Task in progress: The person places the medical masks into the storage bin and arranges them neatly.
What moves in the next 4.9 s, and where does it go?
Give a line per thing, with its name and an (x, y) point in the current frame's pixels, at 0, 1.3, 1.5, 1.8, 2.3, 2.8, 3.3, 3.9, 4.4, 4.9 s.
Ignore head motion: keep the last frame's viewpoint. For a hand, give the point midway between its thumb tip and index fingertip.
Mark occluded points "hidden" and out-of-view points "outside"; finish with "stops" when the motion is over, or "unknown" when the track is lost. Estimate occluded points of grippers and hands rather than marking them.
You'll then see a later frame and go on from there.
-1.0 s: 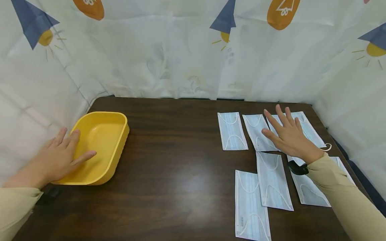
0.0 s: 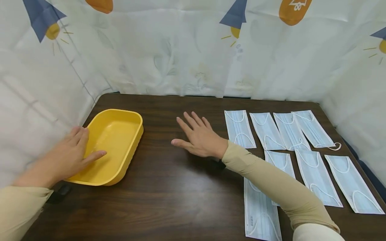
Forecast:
yellow plastic storage bin: (108, 147) (108, 147) (108, 147) (137, 142) (147, 143) (161, 143) (172, 146) (182, 148) stops
left hand: (85, 141) (106, 139) (104, 138) (108, 136) (114, 142) (128, 144) (138, 147) (148, 149) (151, 149) (152, 140)
right hand: (169, 130) (145, 134) (149, 133) (154, 132) (163, 130) (179, 138) (191, 142) (204, 145) (206, 146) (209, 137)

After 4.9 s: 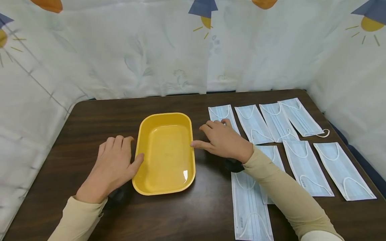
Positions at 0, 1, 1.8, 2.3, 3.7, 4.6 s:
left hand: (128, 149) (129, 154) (128, 158) stops
right hand: (191, 139) (226, 104) (229, 110) (227, 116) stops

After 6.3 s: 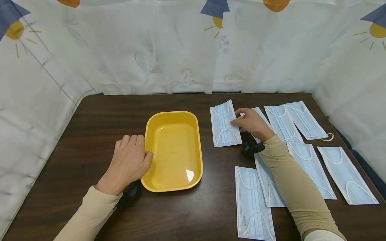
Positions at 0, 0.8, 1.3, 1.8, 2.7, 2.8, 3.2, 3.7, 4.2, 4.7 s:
light blue medical mask: (226, 124) (220, 115) (211, 111) (201, 121) (181, 141) (179, 142) (174, 143) (171, 145) (169, 152) (169, 152)
right hand: (228, 120) (223, 111) (214, 109) (203, 117) (181, 135) (179, 135) (174, 136) (172, 137) (174, 136) (177, 136)

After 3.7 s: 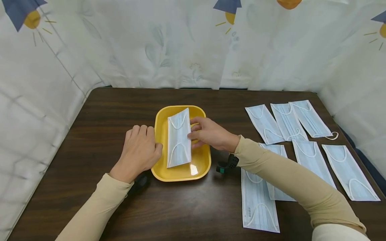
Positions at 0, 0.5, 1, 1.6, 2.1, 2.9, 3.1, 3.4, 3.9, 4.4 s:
right hand: (181, 130) (183, 128) (186, 128) (188, 129) (194, 131) (213, 132) (220, 134) (237, 136) (248, 147) (250, 155)

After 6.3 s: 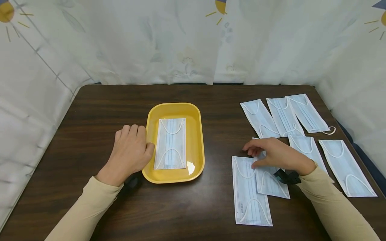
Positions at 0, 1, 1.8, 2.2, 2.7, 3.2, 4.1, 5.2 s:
light blue medical mask: (250, 191) (243, 186) (240, 187) (239, 187) (239, 181) (238, 180) (239, 172) (238, 164)
right hand: (244, 161) (240, 160) (237, 157) (239, 162) (237, 155) (239, 161) (234, 160) (238, 157)

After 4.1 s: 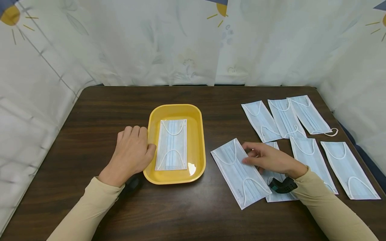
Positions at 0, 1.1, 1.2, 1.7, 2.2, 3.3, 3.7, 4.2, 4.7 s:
light blue medical mask: (240, 173) (240, 166) (240, 165) (242, 164) (242, 156) (239, 137) (233, 134) (223, 131) (210, 131)
right hand: (236, 161) (239, 159) (239, 158) (239, 156) (240, 148) (244, 125) (236, 123) (224, 121) (209, 118)

